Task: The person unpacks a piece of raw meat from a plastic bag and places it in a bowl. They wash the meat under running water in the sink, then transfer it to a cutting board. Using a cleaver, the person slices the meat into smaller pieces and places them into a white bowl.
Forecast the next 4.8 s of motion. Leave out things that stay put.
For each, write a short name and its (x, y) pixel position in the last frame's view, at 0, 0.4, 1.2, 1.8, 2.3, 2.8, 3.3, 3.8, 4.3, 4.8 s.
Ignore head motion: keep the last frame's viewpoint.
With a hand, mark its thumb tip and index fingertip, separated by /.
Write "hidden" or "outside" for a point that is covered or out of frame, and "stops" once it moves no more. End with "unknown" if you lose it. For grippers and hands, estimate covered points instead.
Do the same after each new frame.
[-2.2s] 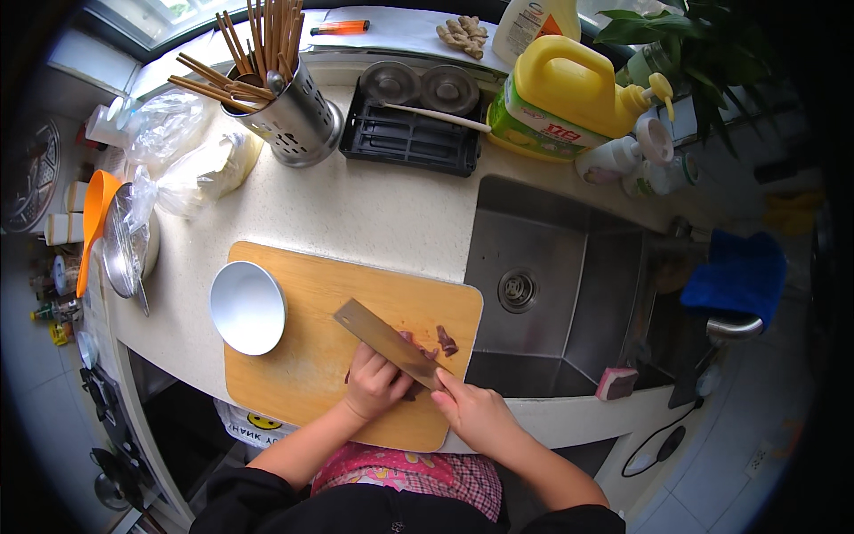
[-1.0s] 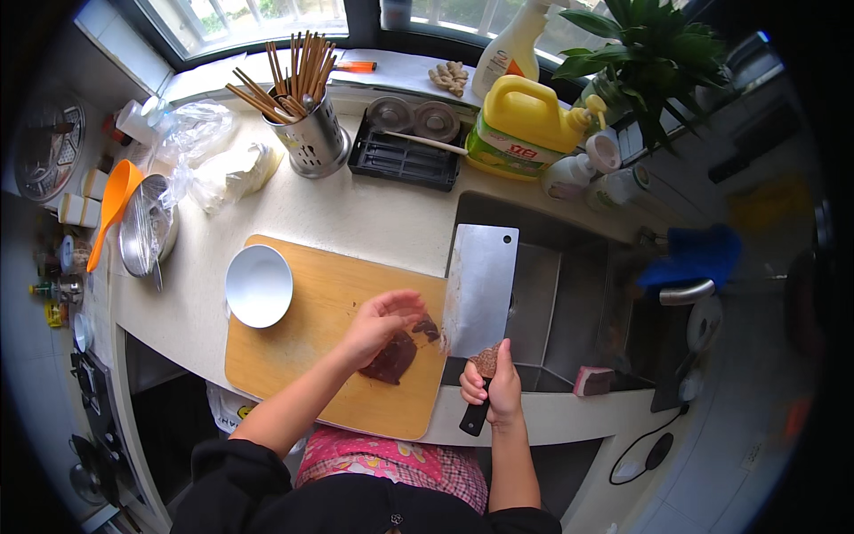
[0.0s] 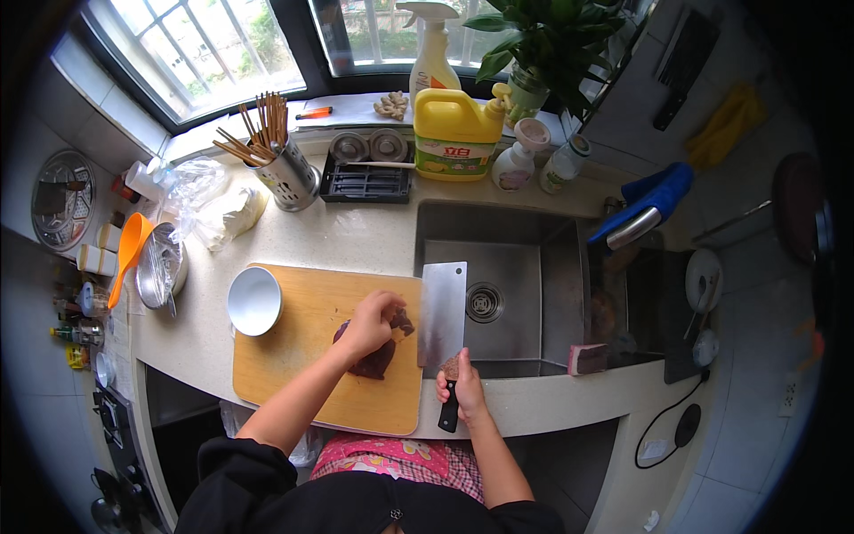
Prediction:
steel cleaver: (443, 318) (436, 308) (292, 277) (402, 291) (449, 321) (451, 318) (401, 327) (390, 331) stops
large chunk of raw meat: (371, 354) (371, 354) (371, 354) (357, 346) (378, 354) (379, 344) (389, 340) (373, 335) stops
small bunch of raw meat slices: (402, 322) (402, 324) (275, 301) (257, 295) stops
left hand: (386, 321)/(401, 307) (396, 329)/(401, 307) (279, 302)/(278, 291) (358, 354)/(341, 328) (380, 369)/(365, 347) (370, 362)/(357, 348) (393, 343)/(388, 329) (388, 343)/(380, 324) stops
right hand: (467, 348)/(446, 381) (456, 339)/(437, 371) (335, 300)/(329, 347) (416, 352)/(423, 352) (451, 378)/(453, 374) (447, 384)/(449, 378) (435, 386)/(441, 361) (427, 381)/(437, 359) (426, 375)/(437, 355) (420, 371)/(427, 348)

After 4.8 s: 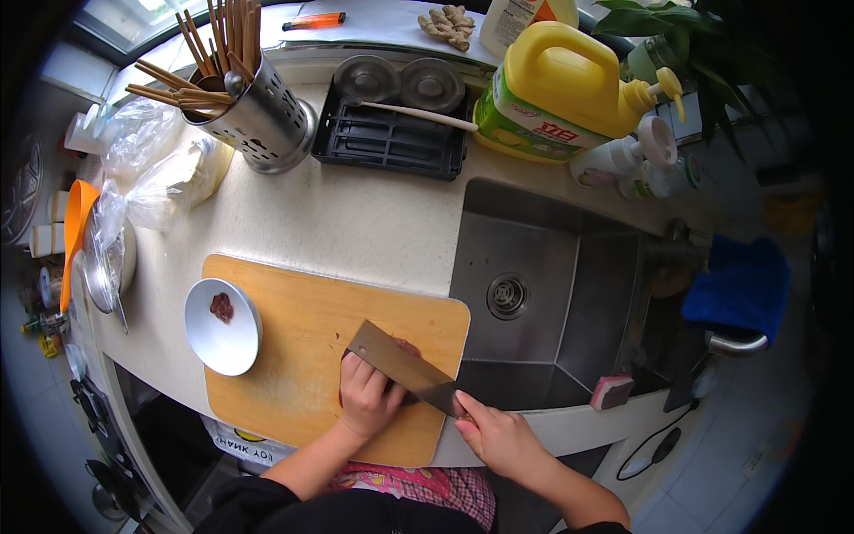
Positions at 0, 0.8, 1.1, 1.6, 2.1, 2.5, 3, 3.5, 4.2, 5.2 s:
steel cleaver: (404, 367) (398, 373) (372, 356) (344, 342) (443, 321) (482, 338) (499, 353) (503, 358) (509, 363) (504, 364)
thin slice of raw meat: hidden hidden hidden (363, 326) (363, 326) (377, 335) (395, 345) (404, 338) (415, 329) (221, 302)
left hand: (399, 375)/(396, 355) (401, 377)/(396, 357) (402, 379)/(399, 356) (401, 376)/(399, 362) (393, 362)/(390, 348) (413, 340)/(418, 329) (395, 327)/(402, 318) (388, 328)/(398, 323) (413, 329)/(417, 319) (214, 307)/(219, 298)
right hand: (448, 422)/(456, 389) (459, 431)/(467, 399) (430, 408)/(441, 375) (412, 388)/(414, 364) (495, 384)/(470, 395) (533, 383)/(514, 441) (545, 401)/(523, 455) (544, 401)/(523, 452) (546, 407)/(520, 456) (541, 413)/(511, 460)

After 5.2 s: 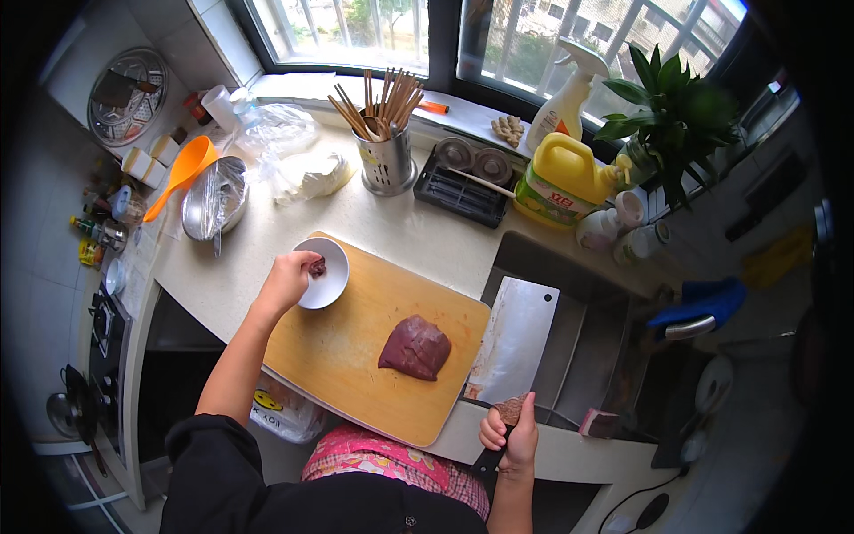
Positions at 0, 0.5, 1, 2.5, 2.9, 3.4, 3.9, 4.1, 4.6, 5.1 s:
steel cleaver: (512, 343) (511, 355) (495, 355) (431, 346) (417, 315) (407, 296) (432, 334) (435, 355) (413, 321) (415, 334)
large chunk of raw meat: (415, 348) (429, 356) (435, 352) (439, 346) stops
left hand: (311, 263)/(317, 260) (420, 373)/(442, 338) (426, 351)/(427, 339) (423, 347)/(424, 338) (425, 349)/(424, 335) (427, 352)/(424, 343) (424, 365)/(426, 357) (424, 365)/(427, 352) (424, 364)/(425, 352) (417, 363)/(420, 351)
right hand: (536, 390)/(508, 431) (499, 407)/(499, 422) (478, 412)/(476, 409) (444, 382)/(446, 381) (436, 356)/(440, 357) (426, 336)/(429, 342) (461, 382)/(458, 382) (461, 408)/(464, 403) (436, 375)/(440, 371) (436, 386)/(443, 382)

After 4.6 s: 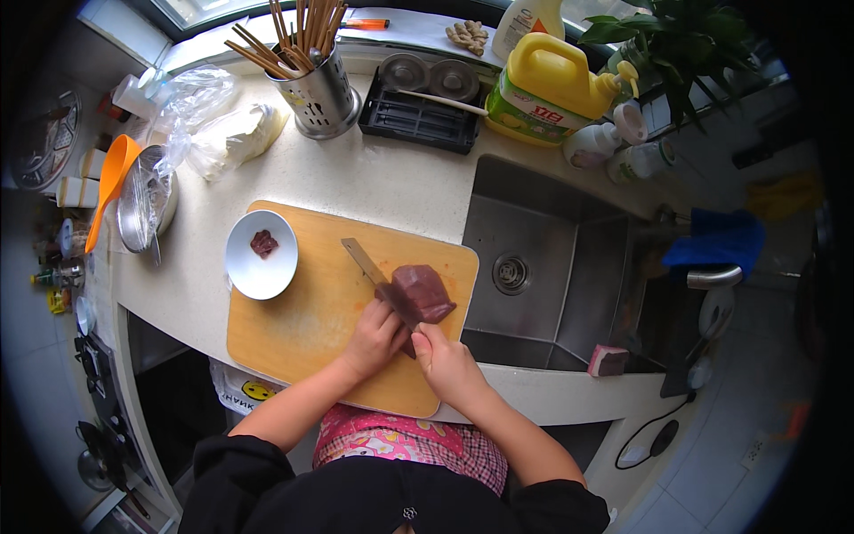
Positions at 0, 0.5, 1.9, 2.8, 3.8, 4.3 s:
steel cleaver: (382, 283) (388, 297) (477, 352) (418, 299) (422, 303) (421, 286)
large chunk of raw meat: (418, 295) (419, 296) (423, 308) (401, 300) (399, 296) (394, 302)
left hand: (405, 327)/(403, 314) (397, 327)/(397, 314) (419, 314)/(433, 296) (418, 315)/(426, 290) (410, 311)/(418, 294) (414, 316)/(416, 302)
right hand: (421, 342)/(424, 333) (423, 353)/(431, 344) (486, 422)/(480, 415) (457, 359)/(472, 335) (446, 357)/(463, 330) (445, 341)/(456, 320)

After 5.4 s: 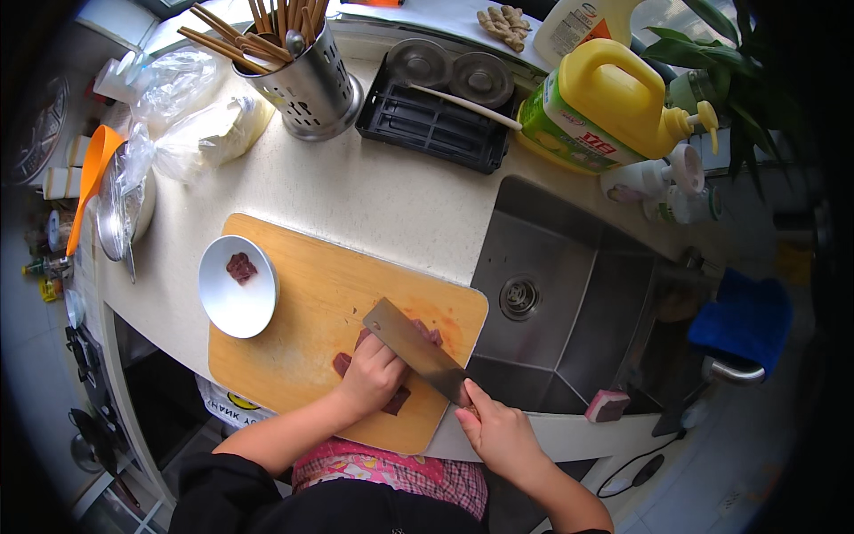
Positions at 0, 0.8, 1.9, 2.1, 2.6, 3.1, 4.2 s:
steel cleaver: (415, 350) (407, 356) (405, 326) (433, 302) (430, 309) (441, 311) (403, 349)
left hand: (406, 363)/(419, 342) (400, 371)/(412, 352) (406, 359)/(411, 344) (406, 364)/(411, 351) (404, 360)/(407, 349) stops
right hand: (445, 409)/(463, 377) (451, 422)/(466, 389) (450, 386)/(454, 364) (468, 379)/(467, 358) (470, 384)/(465, 364) (476, 381)/(465, 366) (429, 414)/(447, 386)

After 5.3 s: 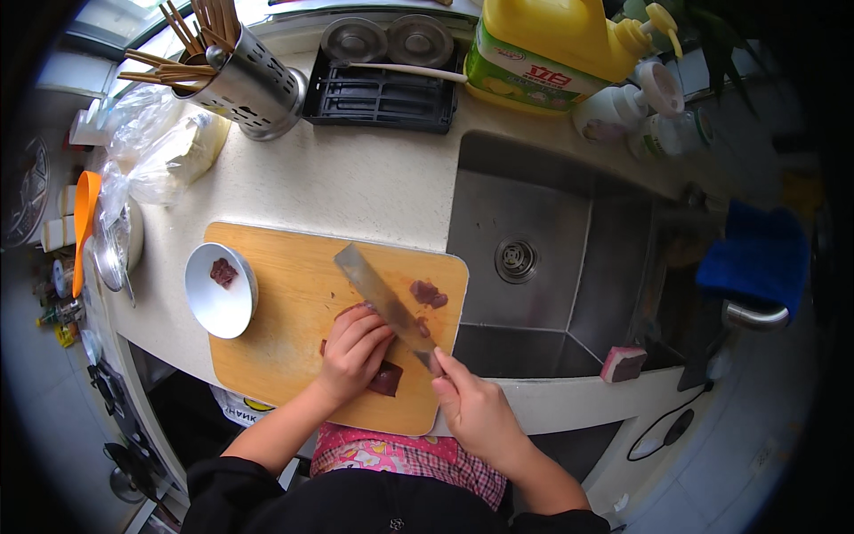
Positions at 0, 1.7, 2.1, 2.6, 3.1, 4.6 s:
steel cleaver: (386, 306) (401, 297) (370, 334) (379, 333) (375, 338) (379, 342)
left hand: (380, 340)/(384, 329) (384, 339)/(385, 331) (376, 348)/(379, 331) (378, 343)/(381, 330) (375, 353)/(377, 337) (375, 356)/(382, 340)

